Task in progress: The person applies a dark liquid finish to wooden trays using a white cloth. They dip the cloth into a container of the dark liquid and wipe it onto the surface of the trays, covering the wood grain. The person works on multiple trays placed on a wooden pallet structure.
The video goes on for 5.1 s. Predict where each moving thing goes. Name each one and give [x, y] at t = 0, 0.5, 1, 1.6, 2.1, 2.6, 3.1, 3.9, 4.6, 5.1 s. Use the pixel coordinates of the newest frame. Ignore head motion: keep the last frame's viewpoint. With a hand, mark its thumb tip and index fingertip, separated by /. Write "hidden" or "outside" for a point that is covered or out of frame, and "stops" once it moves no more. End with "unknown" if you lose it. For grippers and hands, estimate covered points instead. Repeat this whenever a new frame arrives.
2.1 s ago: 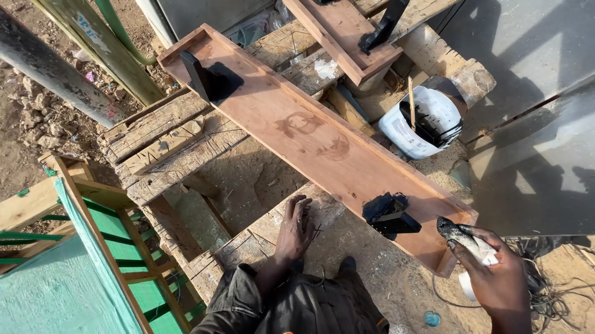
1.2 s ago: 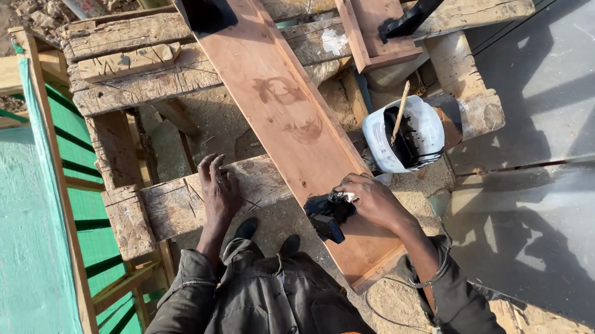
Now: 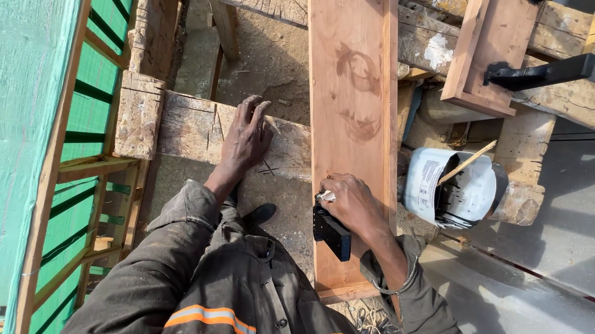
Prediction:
stained white cloth: [326, 196] [324, 196] [332, 192] [330, 184] [358, 186] [345, 183] [335, 183] [371, 196] [367, 189] [365, 193]
right hand: [324, 200]/[322, 195] [325, 199]/[324, 198] [333, 195]/[337, 195] [331, 192]/[335, 188] [357, 193]/[363, 188] [344, 192]/[351, 189] [335, 191]/[342, 187] [364, 204]/[373, 203] [363, 190]/[372, 195] [358, 193]/[365, 194]

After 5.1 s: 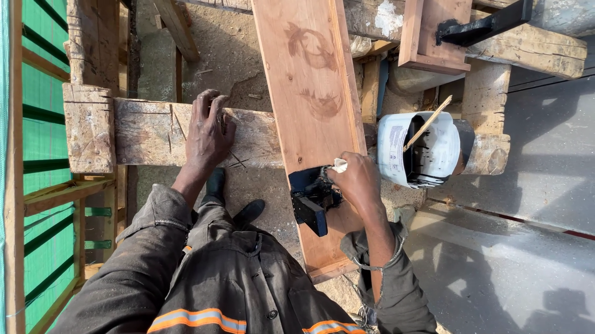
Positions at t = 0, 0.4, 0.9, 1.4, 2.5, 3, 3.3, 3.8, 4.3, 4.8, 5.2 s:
stained white cloth: [337, 167] [342, 178] [337, 169] [335, 166] [341, 167] [330, 173] [335, 176] [323, 176] [307, 177] [292, 180] [328, 178]
right hand: [331, 169]/[338, 168] [340, 182]/[346, 181] [333, 177]/[338, 174] [334, 173]/[339, 168] [331, 171]/[343, 177] [323, 180]/[330, 177] [336, 183]/[340, 175] [325, 183]/[325, 176] [310, 185]/[311, 180] [295, 188]/[296, 180] [332, 187]/[333, 180]

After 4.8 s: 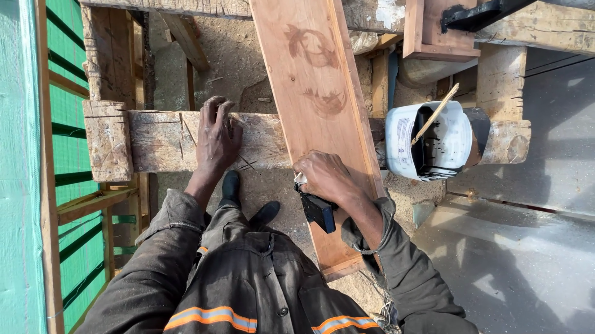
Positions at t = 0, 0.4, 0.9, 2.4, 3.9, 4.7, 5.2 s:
stained white cloth: [300, 179] [336, 176] [341, 171] [336, 213] [350, 222] [351, 201] [347, 199]
right hand: [304, 187]/[304, 179] [341, 184]/[342, 177] [343, 177]/[345, 170] [329, 219]/[336, 222] [340, 221]/[359, 205] [348, 196]/[347, 189] [348, 194]/[345, 187]

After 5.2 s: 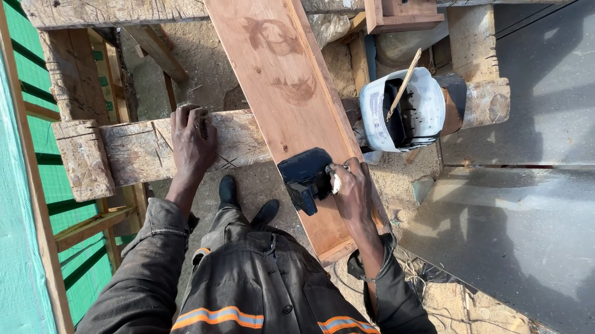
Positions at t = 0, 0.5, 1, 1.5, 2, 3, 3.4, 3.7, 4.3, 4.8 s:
stained white cloth: [335, 180] [342, 195] [336, 201] [338, 201] [350, 198] [345, 182] [339, 180] [339, 183] [347, 195] [346, 186]
right hand: [335, 175]/[331, 168] [340, 195]/[342, 186] [331, 201]/[333, 195] [335, 201]/[336, 191] [344, 190]/[345, 186] [342, 179]/[339, 164] [332, 185]/[335, 171] [333, 180]/[331, 169] [342, 193]/[340, 185] [345, 183]/[343, 176]

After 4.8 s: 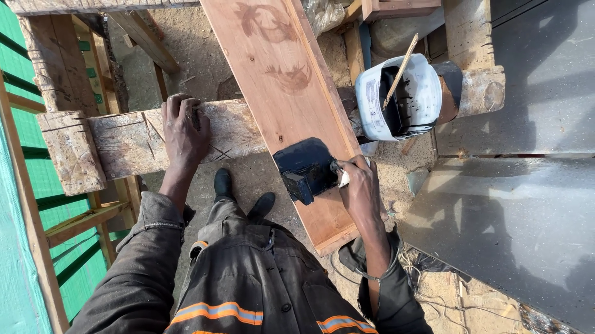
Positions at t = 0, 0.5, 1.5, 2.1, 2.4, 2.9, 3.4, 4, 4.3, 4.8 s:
stained white cloth: [342, 175] [346, 188] [332, 154] [321, 142] [337, 137] [324, 140] [328, 143] [336, 186] [326, 199] [321, 201]
right hand: [342, 172]/[339, 165] [345, 191]/[340, 177] [333, 152]/[332, 146] [320, 139]/[318, 133] [335, 134]/[333, 128] [326, 138]/[325, 133] [328, 139]/[327, 134] [331, 187]/[333, 177] [317, 197]/[320, 190] [320, 197]/[319, 191]

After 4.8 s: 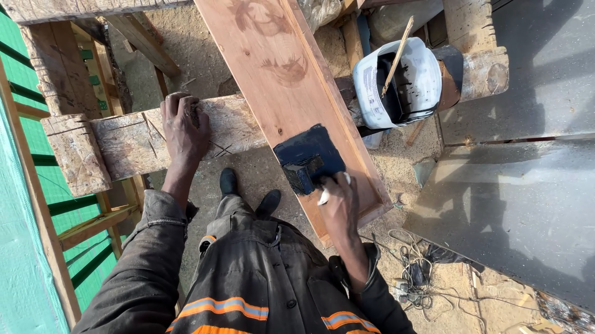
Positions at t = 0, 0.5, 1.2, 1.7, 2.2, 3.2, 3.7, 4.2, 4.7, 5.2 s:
stained white cloth: [324, 194] [333, 189] [336, 181] [287, 216] [251, 209] [229, 206] [286, 213] [280, 195] [279, 198] [291, 216]
left hand: [199, 114]/[198, 105] [199, 113]/[198, 104] [202, 114]/[204, 104] [205, 120]/[212, 106] [239, 196]/[248, 194] [234, 193]/[239, 186] [227, 176]/[240, 177] [235, 125]/[242, 112] [238, 129]/[242, 114] [238, 131]/[242, 115]
right hand: [322, 190]/[320, 184] [333, 187]/[334, 177] [331, 177]/[334, 172] [278, 208]/[287, 201] [255, 202]/[271, 198] [246, 211]/[249, 195] [292, 209]/[297, 211] [271, 200]/[279, 193] [283, 192]/[292, 188] [298, 212]/[310, 209]

